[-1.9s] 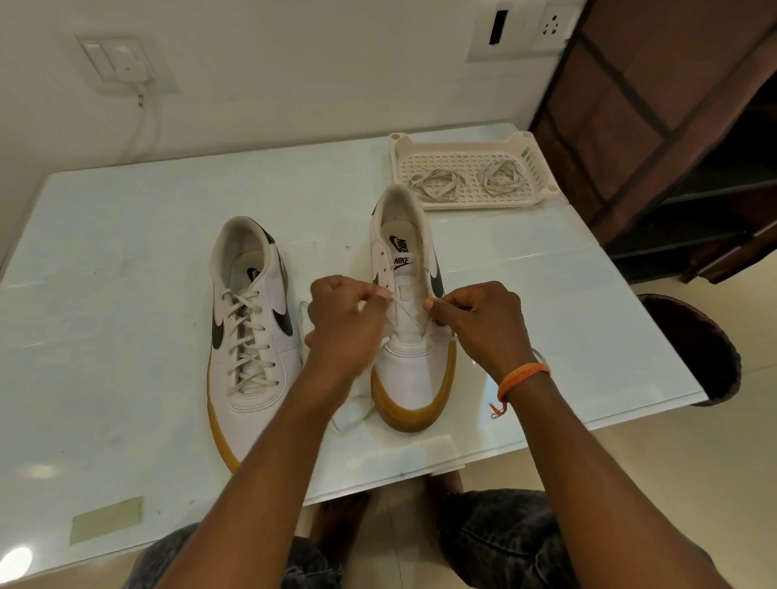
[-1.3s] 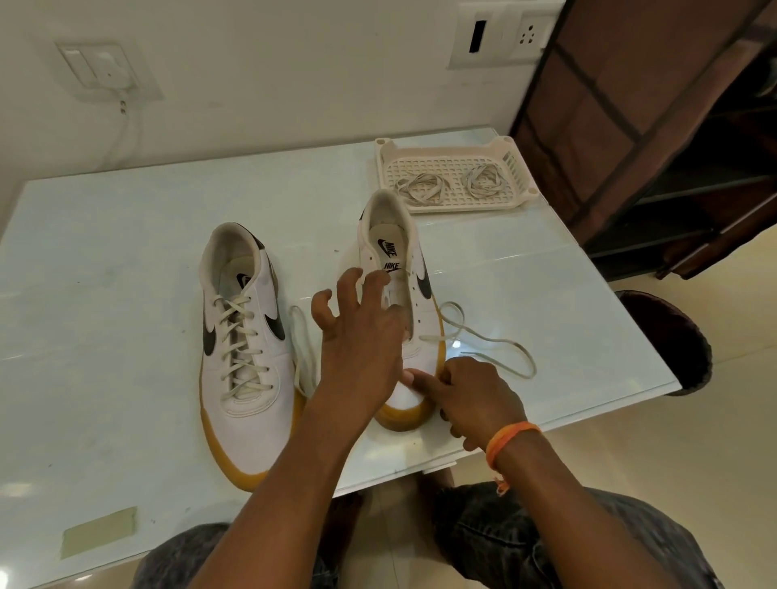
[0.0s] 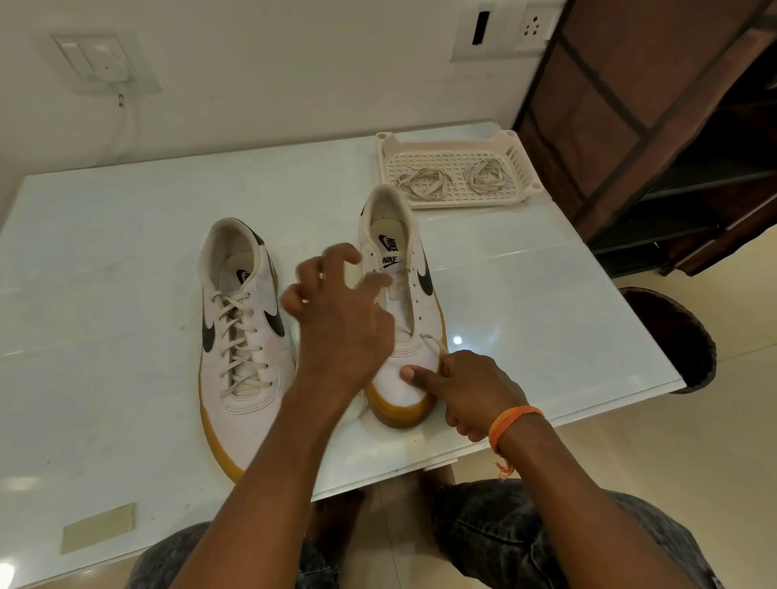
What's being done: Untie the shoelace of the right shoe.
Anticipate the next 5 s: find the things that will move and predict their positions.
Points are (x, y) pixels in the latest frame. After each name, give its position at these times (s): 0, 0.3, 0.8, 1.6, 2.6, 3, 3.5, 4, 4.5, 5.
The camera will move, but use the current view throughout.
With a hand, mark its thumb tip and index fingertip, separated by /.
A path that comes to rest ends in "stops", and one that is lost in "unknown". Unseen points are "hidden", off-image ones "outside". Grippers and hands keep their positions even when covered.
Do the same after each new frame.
off-white shoelace: (398, 328) (401, 323) (344, 317) (377, 318) (307, 339) (307, 338) (393, 324) (401, 279) (433, 284) (418, 314)
left hand: (371, 314)/(382, 288) (375, 310)/(388, 306) (254, 274)/(252, 269) (337, 301)/(351, 293) (391, 336)/(404, 292) (385, 318)/(382, 306) (367, 302)/(375, 298) (401, 278)/(406, 274) (367, 281)/(362, 296) (431, 289)/(428, 270)
right hand: (401, 365)/(435, 388) (399, 367)/(439, 388) (401, 365)/(439, 390) (402, 366)/(437, 393) (422, 327)/(419, 319) (415, 326)/(393, 286) (417, 332)/(402, 307) (397, 298)/(389, 272) (581, 273)/(583, 258) (401, 326)/(383, 280)

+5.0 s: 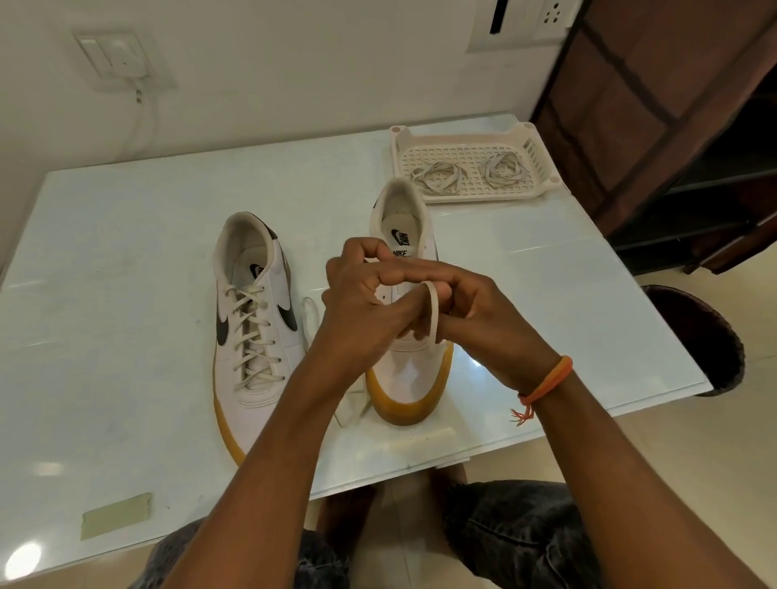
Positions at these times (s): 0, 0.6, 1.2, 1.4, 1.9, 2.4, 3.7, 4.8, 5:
off-white shoelace: (432, 310) (420, 312) (384, 328) (343, 311) (400, 334) (399, 330) (344, 309) (334, 276) (332, 275)
left hand: (446, 284)/(443, 265) (371, 315)/(373, 326) (370, 307)/(376, 314) (297, 254)/(305, 254) (380, 316)/(381, 325) (370, 321)/(386, 298) (301, 251)/(309, 268) (378, 294)/(357, 325) (400, 319)/(377, 331)
right hand: (415, 322)/(397, 275) (560, 306)/(528, 300) (443, 310)/(416, 297) (447, 304)/(413, 295) (467, 316)/(409, 281) (451, 309)/(408, 287) (458, 309)/(413, 286) (454, 311)/(411, 287) (446, 312)/(409, 288)

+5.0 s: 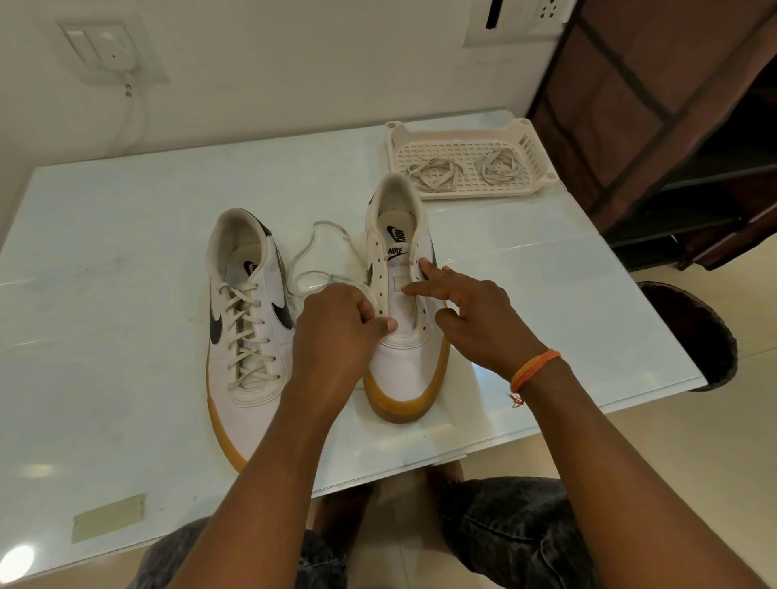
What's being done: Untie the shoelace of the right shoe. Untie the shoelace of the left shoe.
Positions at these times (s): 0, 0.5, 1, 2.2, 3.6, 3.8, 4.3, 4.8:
white Nike sneaker with gum sole: (403, 299) (403, 299) (403, 299) (404, 302) (412, 301) (402, 302) (396, 298) (366, 237)
off-white shoelace: (328, 272) (328, 275) (318, 283) (530, 280) (536, 340) (545, 311) stops
left hand: (397, 316)/(374, 329) (362, 309)/(350, 326) (346, 362)/(343, 340) (416, 317)/(378, 268) (435, 386)/(394, 251) (440, 369)/(375, 303) (354, 344)/(346, 277) (314, 351)/(210, 326)
right hand: (443, 309)/(405, 286) (426, 314)/(401, 287) (417, 318)/(401, 284) (629, 242)/(618, 231) (474, 293)/(484, 288) (402, 305)/(419, 291) (427, 406)/(425, 277) (390, 331)/(403, 267)

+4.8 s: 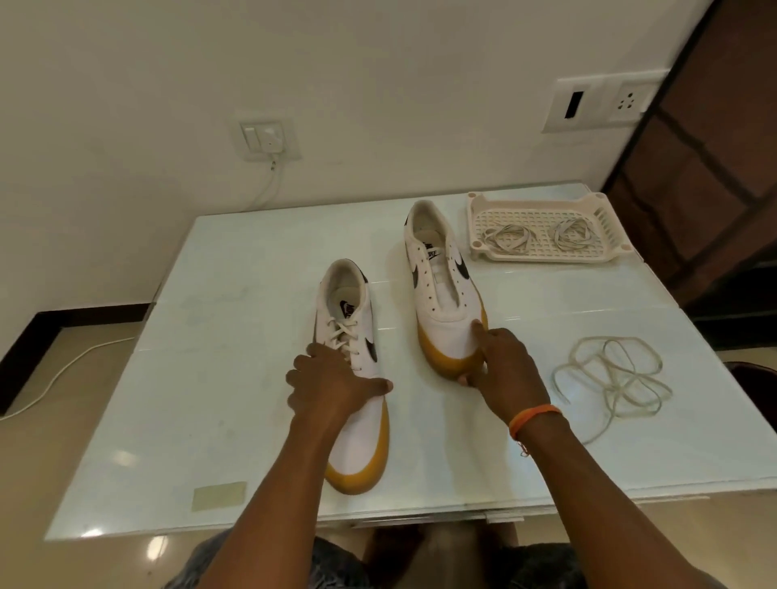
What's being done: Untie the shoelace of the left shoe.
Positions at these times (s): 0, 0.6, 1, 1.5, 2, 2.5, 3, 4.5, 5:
white Nike sneaker with gum sole: (350, 372) (426, 398) stops
off-white shoelace: (344, 338) (422, 374) (420, 386) (418, 383) (405, 368) (410, 367) (421, 365) (414, 375) (414, 373)
left hand: (394, 383)/(312, 351) (464, 396)/(405, 381) (404, 335)/(408, 333) (391, 335)/(389, 343) (361, 309)/(365, 320) (343, 327)/(298, 322) (398, 351)/(415, 336) (369, 330)/(387, 322) (369, 317)/(388, 313)
right hand: (460, 375)/(476, 319) (436, 349)/(429, 316) (430, 354)/(420, 336) (435, 338)/(429, 351) (413, 363)/(429, 356) (453, 322)/(447, 334) (544, 295)/(542, 322) (422, 338)/(422, 330) (471, 315)/(462, 321)

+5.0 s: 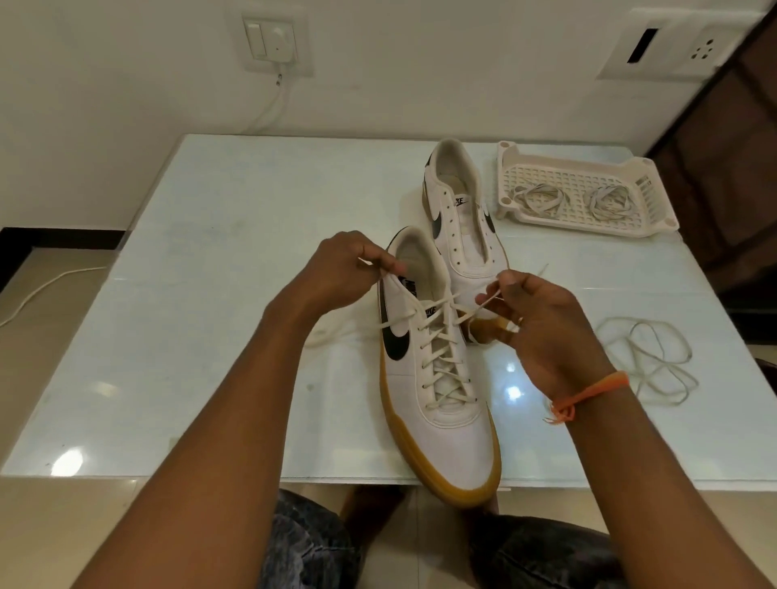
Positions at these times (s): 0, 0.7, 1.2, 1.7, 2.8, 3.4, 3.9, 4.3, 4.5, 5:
off-white shoelace: (441, 338) (440, 335) (441, 339) (437, 348) (459, 334) (445, 352) (448, 361) (440, 364) stops
left hand: (381, 268)/(404, 267) (400, 280)/(400, 272) (401, 281)/(401, 272) (401, 281)/(402, 273) (401, 276)/(403, 268) (422, 291)/(419, 284) (436, 302)/(443, 301) (436, 301)/(421, 281) (420, 309)/(424, 293) (420, 291)/(426, 267)
right hand: (502, 278)/(491, 283) (508, 276)/(506, 265) (488, 278)/(483, 278) (452, 296)/(456, 257) (586, 251)/(571, 268) (498, 279)/(492, 278) (453, 353)/(457, 369) (440, 338)/(462, 364) (433, 326)/(465, 359) (435, 324)/(468, 361)

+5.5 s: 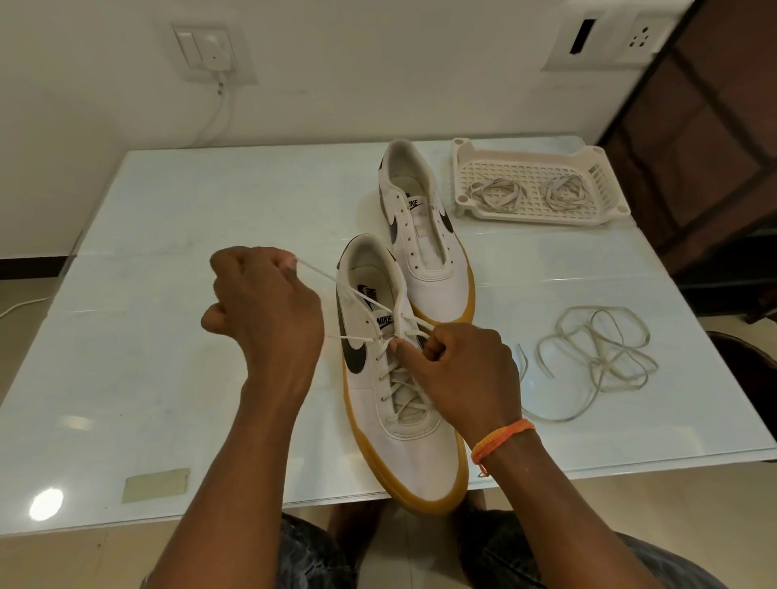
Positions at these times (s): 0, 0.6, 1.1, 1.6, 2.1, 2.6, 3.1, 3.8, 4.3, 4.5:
white Nike sneaker with gum sole: (397, 373) (397, 373) (400, 372) (397, 372) (397, 370) (397, 370) (398, 370) (365, 353) stops
off-white shoelace: (386, 342) (393, 352) (401, 370) (397, 370) (394, 370) (390, 361) (397, 360) (367, 341) (363, 337) (367, 347)
left hand: (285, 283)/(291, 261) (348, 278)/(355, 276) (389, 313)/(393, 288) (377, 298)/(379, 304) (390, 299)/(393, 297) (326, 295)/(320, 280) (401, 336)/(398, 335) (367, 300)/(364, 316) (342, 271)/(337, 300) (374, 280)/(345, 264)
right hand: (393, 335)/(429, 369) (393, 335)/(434, 369) (399, 326)/(420, 315) (397, 329)/(406, 309) (394, 332)/(400, 289) (400, 331)/(399, 285) (392, 359)/(444, 382) (394, 340)/(412, 380) (370, 349)/(400, 386) (369, 348)/(400, 386)

